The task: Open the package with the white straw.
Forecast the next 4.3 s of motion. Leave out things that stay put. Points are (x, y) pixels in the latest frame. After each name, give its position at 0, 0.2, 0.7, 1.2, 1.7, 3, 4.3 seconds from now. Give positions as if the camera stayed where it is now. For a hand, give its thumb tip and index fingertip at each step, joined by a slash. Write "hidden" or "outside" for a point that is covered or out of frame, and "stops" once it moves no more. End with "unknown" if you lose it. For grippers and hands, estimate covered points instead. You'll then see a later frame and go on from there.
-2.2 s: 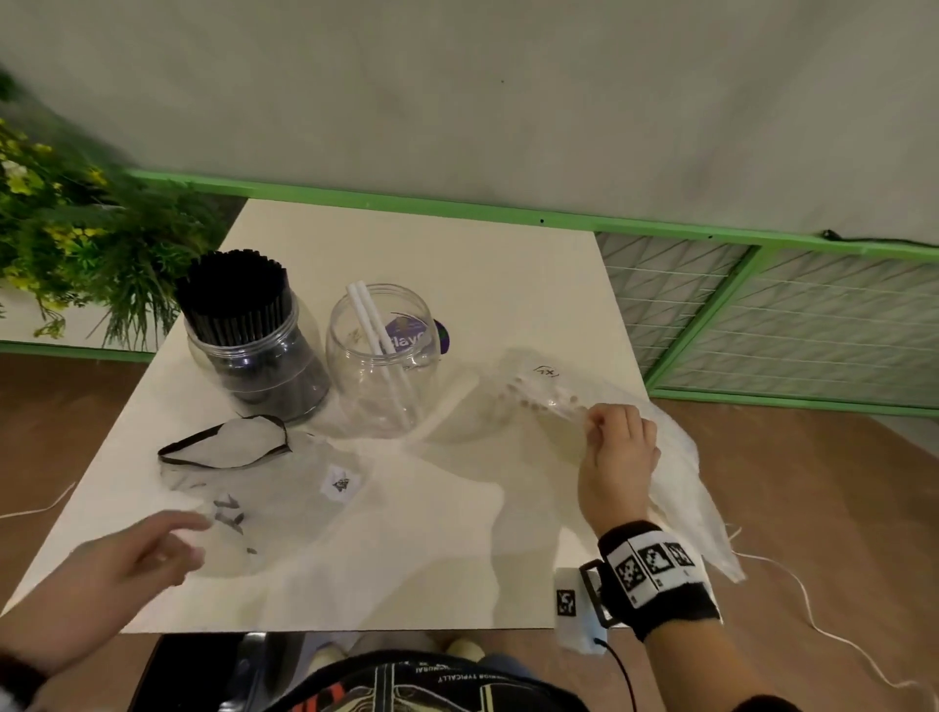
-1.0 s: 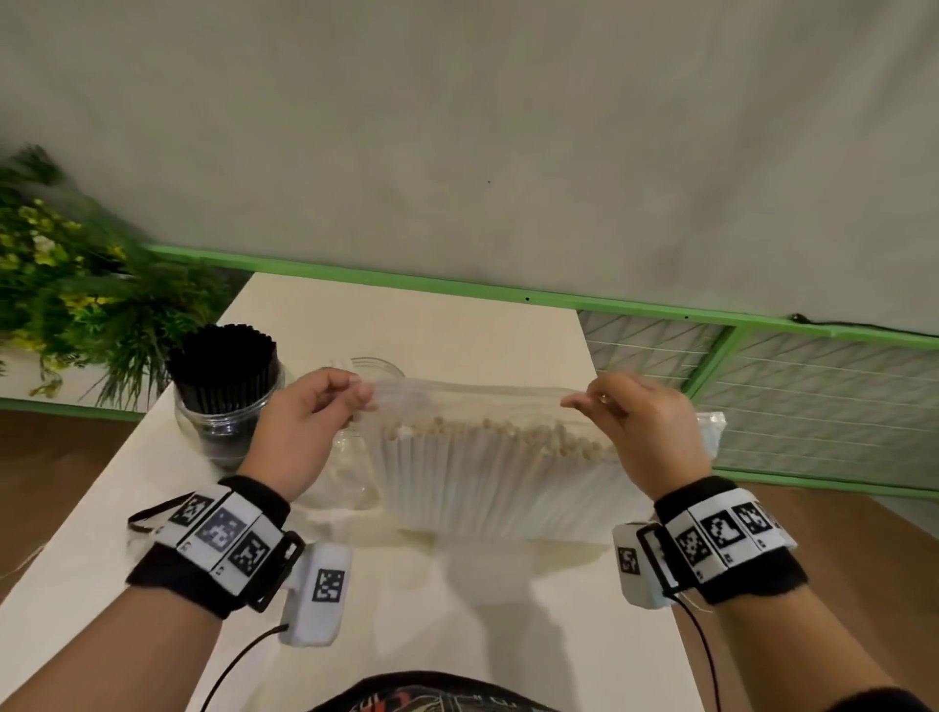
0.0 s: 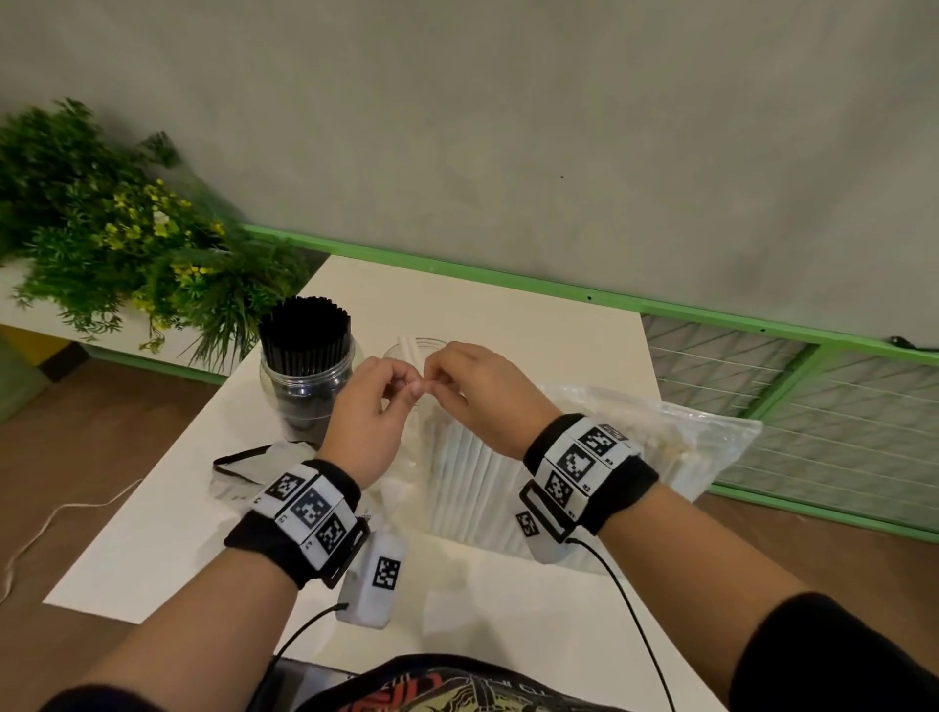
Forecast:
clear plastic bag of white straws: (506, 477) (522, 478) (517, 487) (535, 459) (533, 449) (583, 400) (576, 434)
left hand: (418, 382)/(419, 388) (421, 385)/(426, 392) (430, 385)/(431, 393) (396, 357)/(405, 364) (381, 345)/(392, 353) (528, 380)/(505, 362) (459, 331)/(485, 347)
right hand: (429, 384)/(432, 384) (462, 392)/(463, 389) (489, 389)/(489, 395) (629, 388)/(624, 394) (733, 409)/(715, 405) (652, 441)/(659, 409) (750, 362)/(711, 372)

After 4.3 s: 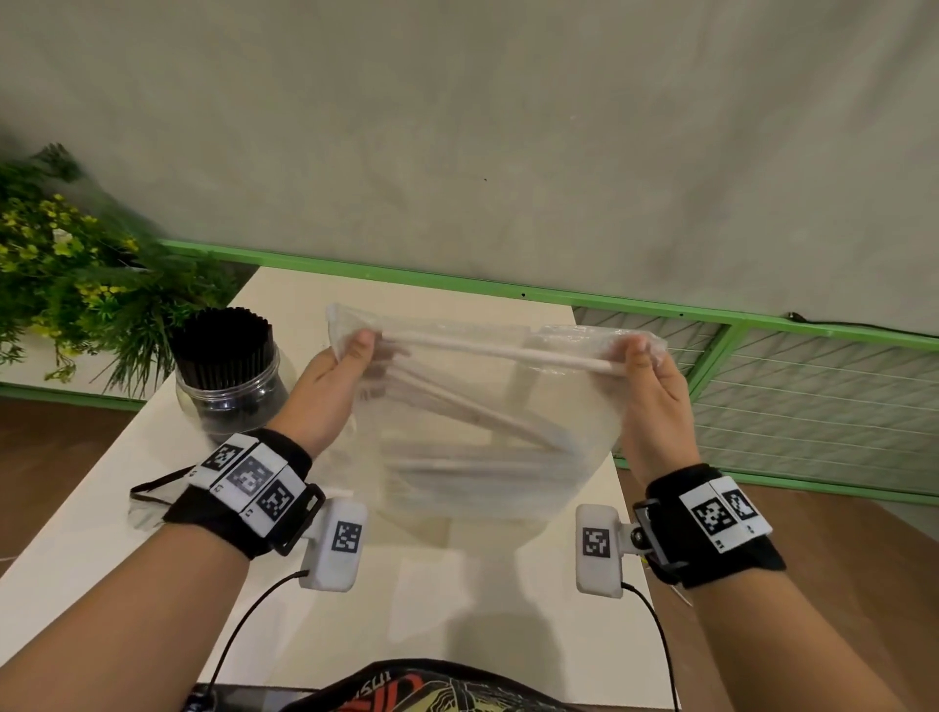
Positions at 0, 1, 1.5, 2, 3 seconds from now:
clear plastic bag of white straws: (489, 418) (486, 430) (473, 420) (470, 435) (428, 475)
left hand: (368, 328)/(396, 342) (363, 343)/(376, 340) (371, 321)/(378, 311) (355, 348)/(361, 345) (441, 402)/(446, 416)
right hand: (637, 337)/(605, 350) (640, 342)/(617, 354) (630, 355)/(612, 368) (631, 350)/(626, 377) (478, 465)/(479, 462)

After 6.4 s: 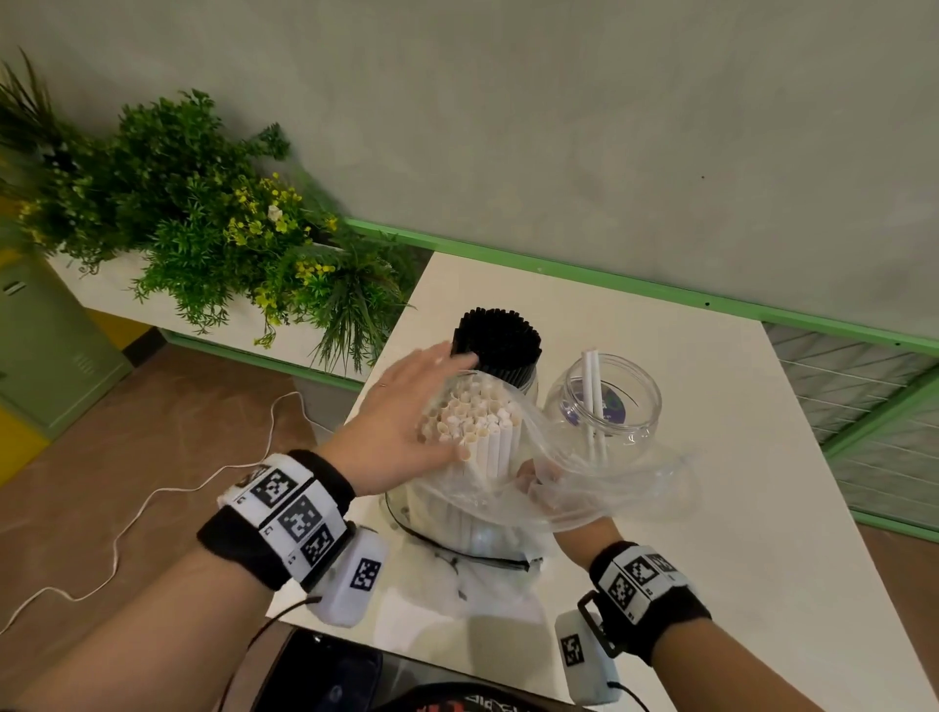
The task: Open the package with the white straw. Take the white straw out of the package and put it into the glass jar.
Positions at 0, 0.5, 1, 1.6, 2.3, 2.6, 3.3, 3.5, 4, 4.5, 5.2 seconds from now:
clear plastic bag of white straws: (484, 470) (488, 478) (494, 495) (494, 498) (477, 483) (469, 483) (465, 481) (464, 488) (461, 486) (463, 493) (466, 499)
left hand: (462, 441)/(478, 352) (481, 464)/(504, 365) (504, 467)/(482, 413) (517, 444)/(486, 406) (467, 409)/(478, 392) (490, 430)/(472, 428) (425, 429)/(428, 420) (403, 442)/(426, 444) (401, 465)/(428, 455) (392, 477)/(415, 437) (376, 502)/(408, 473)

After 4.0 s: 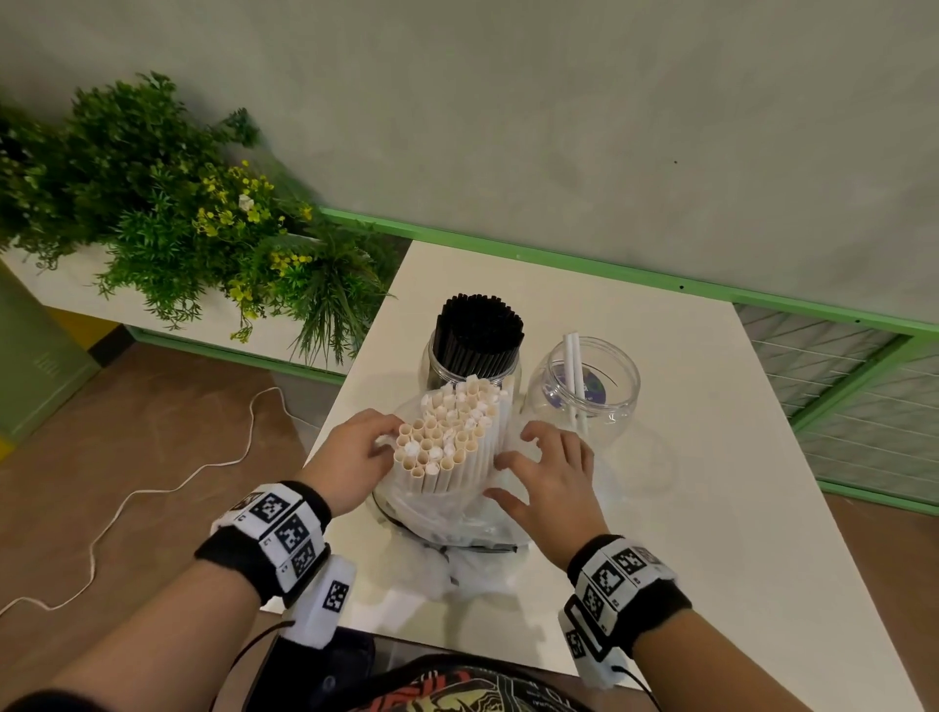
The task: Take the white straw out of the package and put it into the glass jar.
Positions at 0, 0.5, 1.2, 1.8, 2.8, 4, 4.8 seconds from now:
clear plastic bag of white straws: (449, 470) (451, 476) (454, 483) (462, 482) (463, 486) (476, 504) (477, 503)
left hand: (389, 452)/(416, 441) (380, 465)/(401, 424) (365, 490)/(395, 460) (427, 514)/(415, 456) (490, 453)/(449, 335) (496, 421)/(499, 406) (501, 423)/(504, 412)
right hand: (489, 489)/(501, 468) (486, 517)/(500, 482) (503, 524)/(503, 517) (483, 511)/(508, 468) (462, 510)/(499, 458) (526, 557)/(535, 552) (539, 522)/(528, 498)

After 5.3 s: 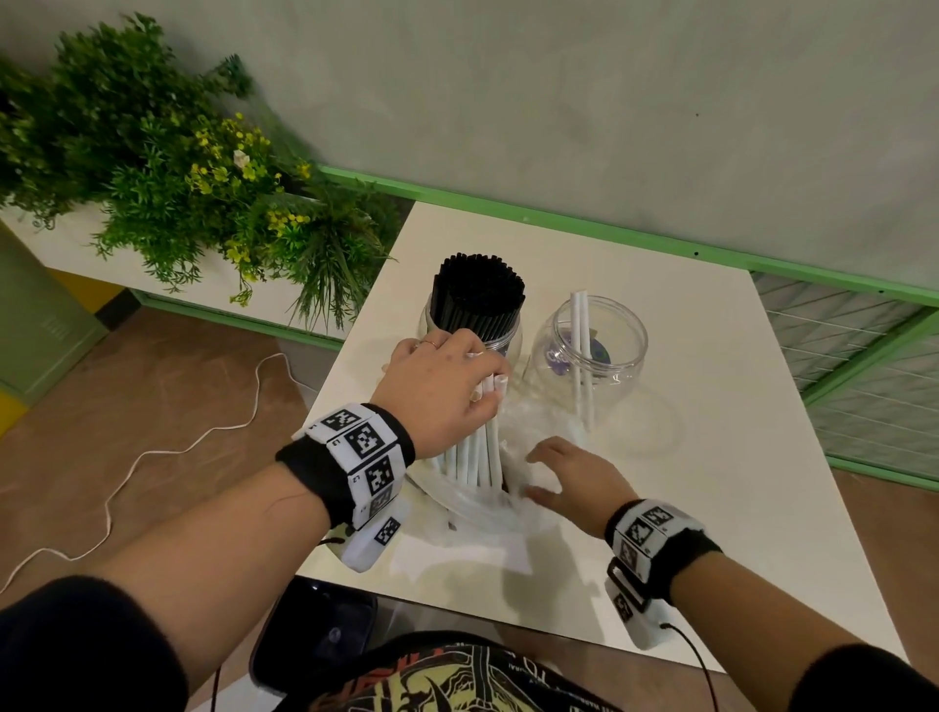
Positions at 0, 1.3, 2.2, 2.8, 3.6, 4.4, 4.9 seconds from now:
clear plastic bag of white straws: (472, 477) (476, 479) (476, 473) (457, 457) (466, 466) (454, 466) (454, 464)
left hand: (496, 389)/(500, 379) (496, 393)/(504, 382) (536, 407)/(528, 351) (453, 408)/(439, 327) (496, 402)/(495, 361) (477, 380)/(485, 362) (479, 379)/(480, 368)
right hand: (521, 494)/(526, 454) (518, 522)/(522, 446) (486, 469)/(513, 386) (439, 428)/(475, 360) (477, 431)/(492, 379) (510, 400)/(506, 386) (513, 376)/(520, 333)

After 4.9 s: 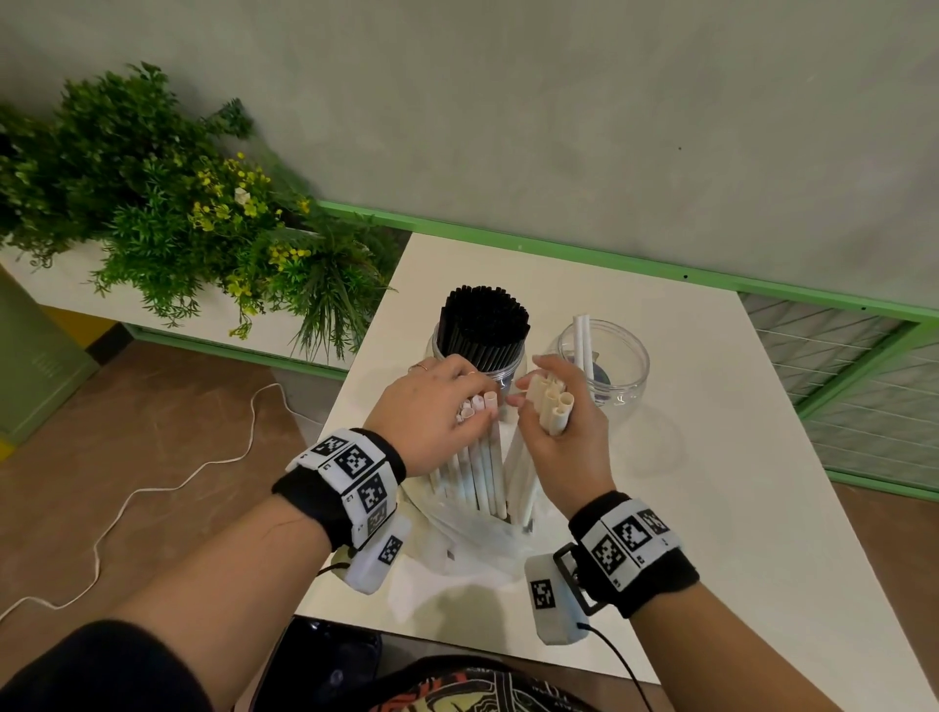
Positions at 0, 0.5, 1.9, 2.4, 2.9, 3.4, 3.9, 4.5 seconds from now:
clear plastic bag of white straws: (469, 496) (492, 488) (497, 496) stops
handful of white straws: (533, 448) (713, 298) (579, 374) (591, 364) (596, 373) (589, 373) (591, 384) (592, 381)
right hand: (525, 407)/(532, 365) (750, 231)/(800, 203) (587, 320)/(570, 306) (601, 316)/(609, 306) (618, 326)/(622, 312) (609, 312)/(608, 315) (606, 351)/(598, 332) (607, 324)/(603, 299)

